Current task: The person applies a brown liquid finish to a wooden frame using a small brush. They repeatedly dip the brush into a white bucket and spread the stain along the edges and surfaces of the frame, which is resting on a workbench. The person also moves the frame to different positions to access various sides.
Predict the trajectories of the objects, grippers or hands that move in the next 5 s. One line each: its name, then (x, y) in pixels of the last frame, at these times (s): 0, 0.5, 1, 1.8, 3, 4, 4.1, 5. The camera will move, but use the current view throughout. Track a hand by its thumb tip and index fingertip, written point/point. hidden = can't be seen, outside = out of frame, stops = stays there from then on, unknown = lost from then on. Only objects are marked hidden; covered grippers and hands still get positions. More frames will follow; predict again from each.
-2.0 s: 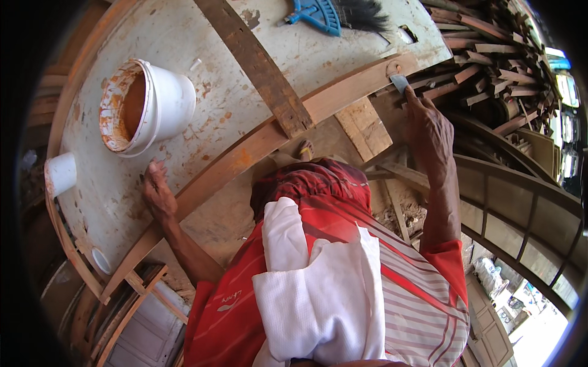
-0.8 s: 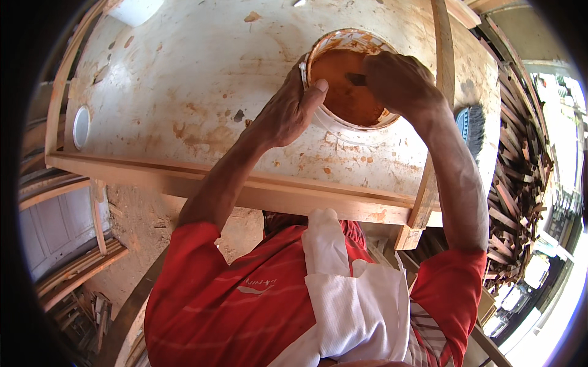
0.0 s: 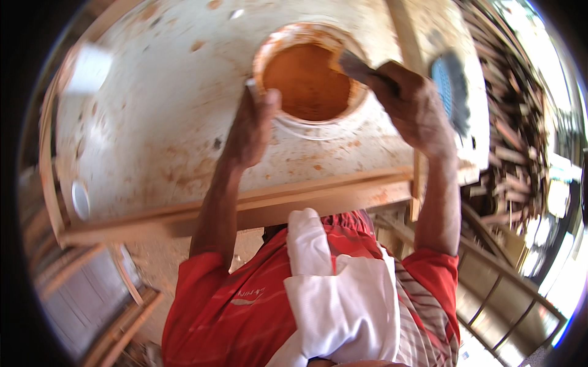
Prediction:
metal putty knife: (360, 70) (448, 155) (458, 182) (466, 178) (465, 177) (459, 176) (458, 180) (466, 174)
white bucket of brown finish: (311, 79) (291, 76) (304, 82) stops
left hand: (271, 90)/(268, 73) (229, 85)/(222, 71) (248, 122)/(232, 112) (265, 138)/(250, 128) (325, 208)/(311, 169) (322, 206)/(313, 169) stops
right hand: (371, 80)/(378, 83) (447, 167)/(440, 160) (459, 192)/(462, 181) (466, 189)/(468, 175) (464, 190)/(466, 177) (460, 192)/(464, 176) (459, 195)/(463, 179) (471, 191)/(470, 178)

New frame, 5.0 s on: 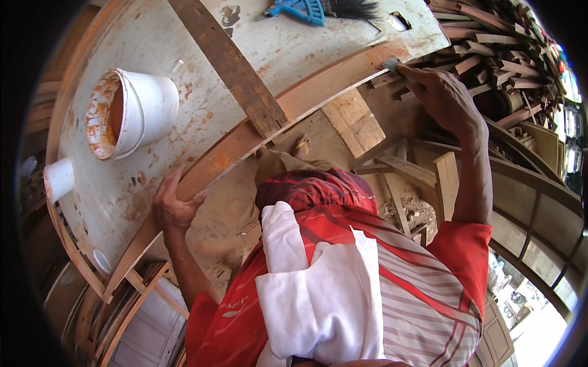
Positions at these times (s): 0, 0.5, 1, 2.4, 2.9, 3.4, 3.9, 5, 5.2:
metal putty knife: (392, 65) (383, 84) (409, 72) (223, 50) (131, 112) (116, 102) (146, 100) (373, 73) (367, 70)
left hand: (208, 191)/(182, 165) (206, 189)/(182, 166) (207, 191)/(181, 168) (222, 196)/(188, 166) (201, 190)/(184, 164) (200, 197)/(190, 168) (194, 189)/(184, 168) (188, 177)/(179, 163) (189, 178)/(179, 165)
right hand: (416, 86)/(404, 68) (391, 108)/(389, 86) (414, 89)/(412, 79) (259, 64)/(237, 46) (125, 103)/(132, 92) (112, 99)/(124, 88) (150, 110)/(166, 116) (385, 99)/(380, 80) (402, 94)/(384, 73)

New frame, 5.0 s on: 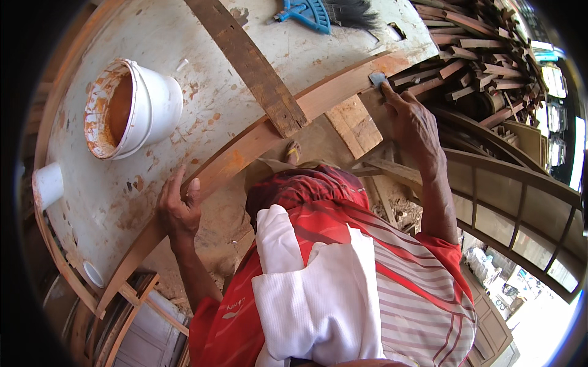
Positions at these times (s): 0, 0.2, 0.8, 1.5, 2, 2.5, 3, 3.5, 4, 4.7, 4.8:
metal putty knife: (379, 81) (374, 78) (405, 79) (386, 76) (362, 91) (367, 96) (377, 93) (334, 113) (350, 113) (351, 102) (356, 109)
right hand: (389, 105)/(384, 88) (404, 101)/(389, 81) (426, 101)/(413, 82) (407, 98)/(393, 79) (381, 115)/(370, 95) (378, 121)/(371, 99) (388, 115)/(379, 92) (351, 140)/(339, 115) (365, 142)/(354, 117) (377, 125)/(359, 104) (382, 131)/(364, 112)

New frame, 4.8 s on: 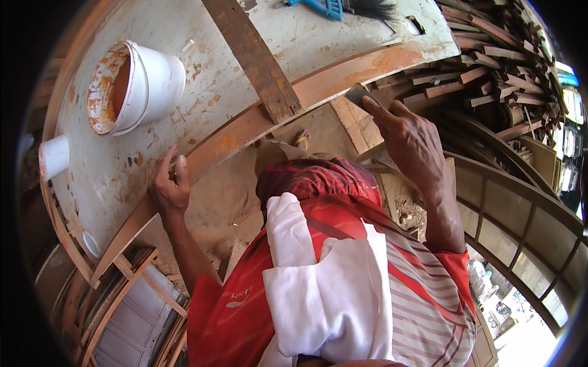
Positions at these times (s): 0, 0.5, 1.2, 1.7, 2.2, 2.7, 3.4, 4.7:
metal putty knife: (359, 96) (397, 65) (386, 76) (400, 76) (405, 76) (400, 73) (392, 71) (399, 82)
right hand: (386, 123)/(368, 100) (427, 89)/(407, 69) (405, 103)/(397, 82) (414, 105)/(408, 82) (408, 91)/(401, 101) (402, 88)/(399, 94) (399, 97)/(400, 77) (411, 109)/(407, 87)

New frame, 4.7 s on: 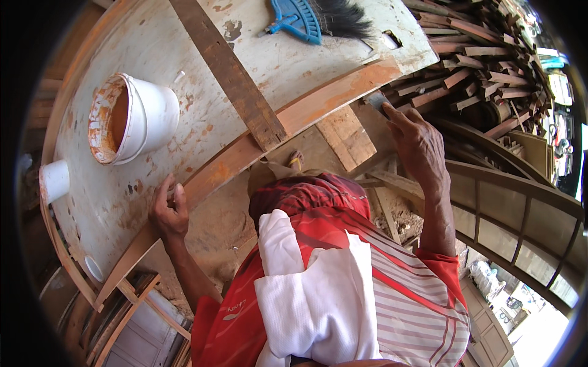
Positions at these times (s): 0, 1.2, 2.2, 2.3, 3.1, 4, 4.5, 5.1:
metal putty knife: (378, 101) (413, 79) (408, 79) (407, 78) (406, 84) (368, 94) (383, 109) (126, 108)
left hand: (177, 186)/(170, 174) (174, 186)/(169, 177) (174, 187)/(169, 177) (174, 187)/(169, 177) (174, 184)/(169, 175) (173, 185)/(169, 176) (176, 185)/(172, 177) (189, 182)/(178, 175)
right hand: (391, 126)/(386, 105) (416, 97)/(413, 97) (405, 97)/(408, 78) (402, 99)/(406, 78) (407, 100)/(406, 96) (384, 120)/(381, 98) (394, 128)/(390, 108) (145, 91)/(148, 90)

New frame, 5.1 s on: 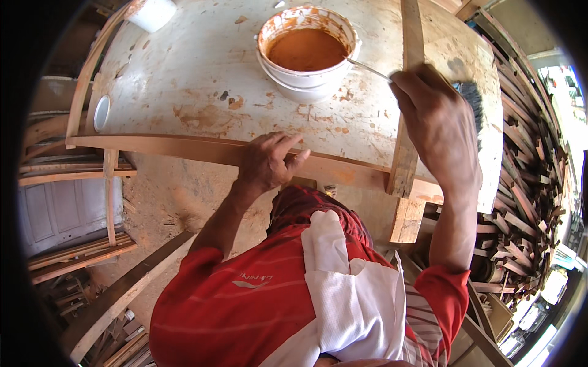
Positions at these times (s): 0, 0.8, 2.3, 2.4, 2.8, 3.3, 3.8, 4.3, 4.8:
metal putty knife: (372, 71) (315, 55) (460, 204) (458, 203) (448, 201) (458, 206) (453, 205) (461, 209) (473, 211)
left hand: (304, 152)/(298, 137) (306, 172)/(310, 149) (288, 143)/(288, 130) (288, 143)/(287, 129) (280, 138)/(280, 125) stops
right hand: (405, 90)/(403, 90) (320, 58)/(328, 58) (455, 226)/(462, 213) (455, 227)/(460, 212) (458, 225)/(456, 205) (469, 228)/(466, 208) (461, 232)/(462, 210) (467, 233)/(466, 213) (475, 233)/(477, 215)

